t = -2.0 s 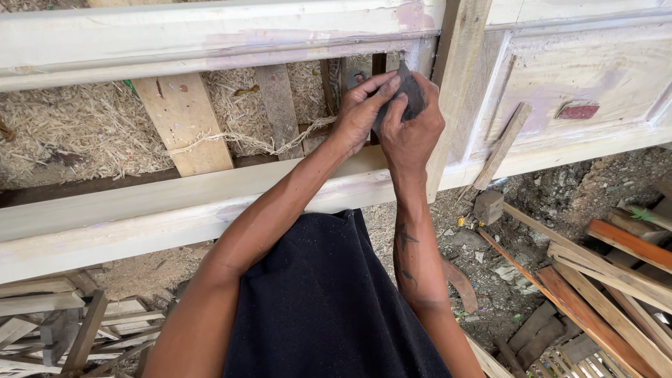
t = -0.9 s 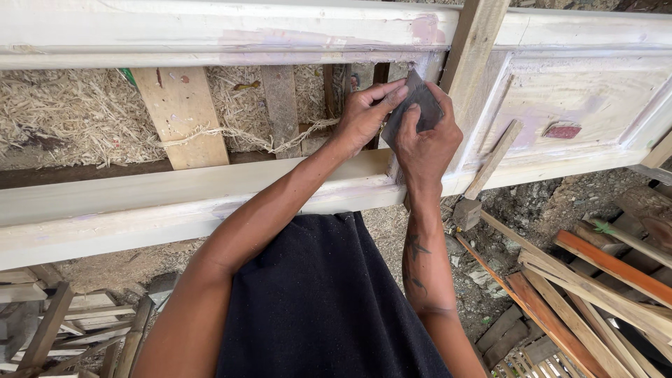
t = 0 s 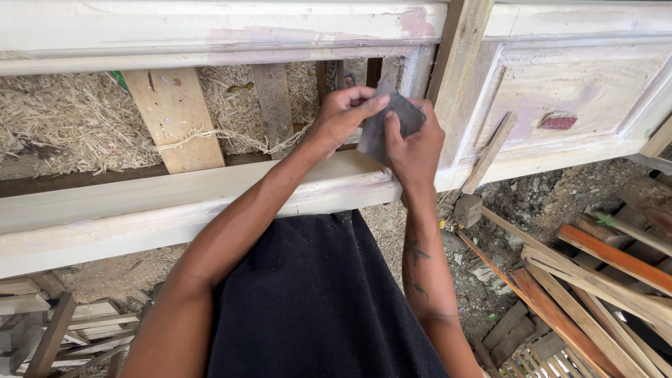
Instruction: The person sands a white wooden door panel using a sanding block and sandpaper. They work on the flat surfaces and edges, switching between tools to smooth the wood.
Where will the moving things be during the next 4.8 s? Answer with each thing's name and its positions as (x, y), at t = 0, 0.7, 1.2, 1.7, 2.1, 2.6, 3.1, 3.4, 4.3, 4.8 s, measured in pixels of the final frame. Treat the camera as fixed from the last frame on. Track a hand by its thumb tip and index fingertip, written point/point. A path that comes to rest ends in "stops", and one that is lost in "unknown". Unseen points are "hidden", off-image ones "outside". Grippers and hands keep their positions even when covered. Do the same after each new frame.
gray rectangular scraper sheet: (391, 123) (416, 108) (409, 99) (402, 91) (402, 89) (403, 87) (378, 156) (385, 178) (400, 155) (402, 148)
left hand: (382, 101)/(381, 99) (399, 109)/(391, 81) (394, 99)/(396, 76) (386, 95)/(397, 77) (381, 94)/(389, 75) (375, 97)/(374, 79) (364, 97)/(365, 85) (390, 83)/(393, 78) (394, 72)/(391, 64) (395, 72)/(392, 59)
right hand: (393, 111)/(407, 96) (402, 116)/(405, 107) (399, 97)/(399, 101) (393, 91)/(395, 88) (394, 90)/(394, 90) (395, 84)/(399, 70) (369, 147)/(381, 140) (375, 164)/(387, 158) (399, 142)/(406, 140) (406, 134)/(411, 131)

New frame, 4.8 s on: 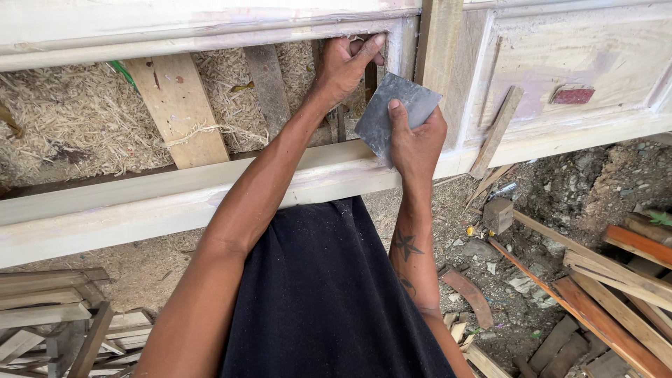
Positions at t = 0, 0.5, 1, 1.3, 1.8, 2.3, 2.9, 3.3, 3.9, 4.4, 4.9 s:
gray rectangular scraper sheet: (396, 117) (377, 76) (379, 69) (380, 63) (374, 58) (367, 128) (378, 150) (377, 149) stops
left hand: (383, 41)/(381, 32) (334, 43)/(356, 57) (348, 51)/(355, 47) (346, 48)/(353, 46) (343, 46)/(346, 49) (351, 71)/(348, 52) (376, 32)/(382, 22) (374, 36)/(372, 28) (377, 27)/(374, 23) (357, 30)/(359, 31) (331, 42)/(339, 36)
right hand: (397, 100)/(404, 99) (392, 65)/(384, 62) (394, 59)/(389, 55) (394, 52)/(389, 50) (389, 41)/(382, 50) (375, 116)/(371, 107) (390, 143)/(386, 137) (388, 140)/(383, 136) (390, 137)/(385, 135) (390, 134)/(388, 132) (386, 135)/(382, 133)

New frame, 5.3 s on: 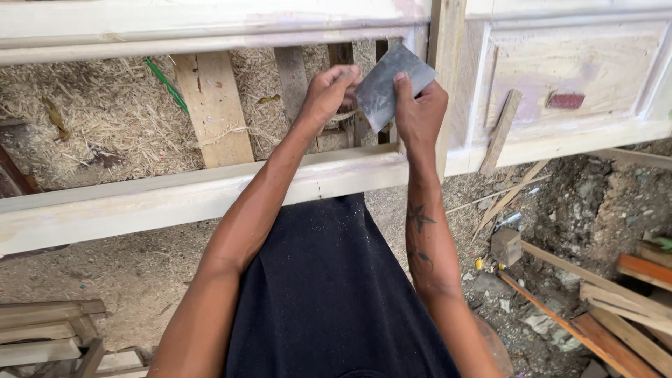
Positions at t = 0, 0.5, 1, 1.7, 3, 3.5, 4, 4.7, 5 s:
gray rectangular scraper sheet: (394, 86) (373, 69) (373, 64) (372, 62) (327, 104) (382, 142) (384, 157) (375, 111) (357, 68)
left hand: (353, 70)/(359, 75) (349, 53)/(358, 61) (346, 50)/(356, 62) (345, 52)/(354, 62) (301, 90)/(315, 102) (363, 72)/(367, 61) unknown
right hand: (401, 79)/(396, 87) (391, 64)/(382, 65) (389, 55)/(385, 59) (386, 54)/(384, 59) (337, 92)/(333, 97) (393, 135)/(386, 132) (396, 153)/(391, 146) (391, 110)/(385, 104) (370, 77)/(371, 72)

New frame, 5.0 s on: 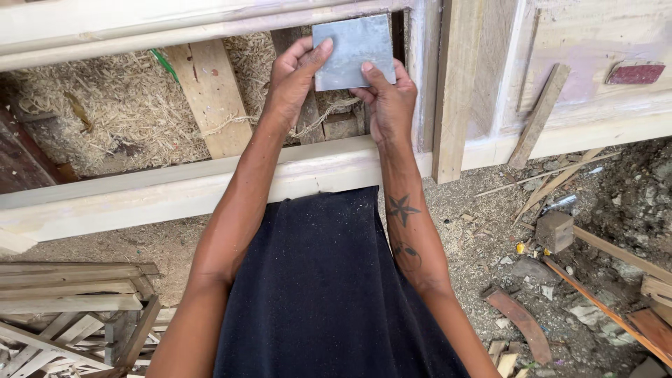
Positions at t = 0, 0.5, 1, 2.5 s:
gray rectangular scraper sheet: (353, 53) (346, 49) (345, 54) (426, 85)
left hand: (327, 44)/(326, 41) (325, 35)/(330, 39) (328, 28)/(333, 36) (334, 43)/(325, 28)
right hand: (368, 64)/(372, 56) (364, 49)/(359, 43) (362, 49)/(361, 43) (449, 76)/(456, 65)

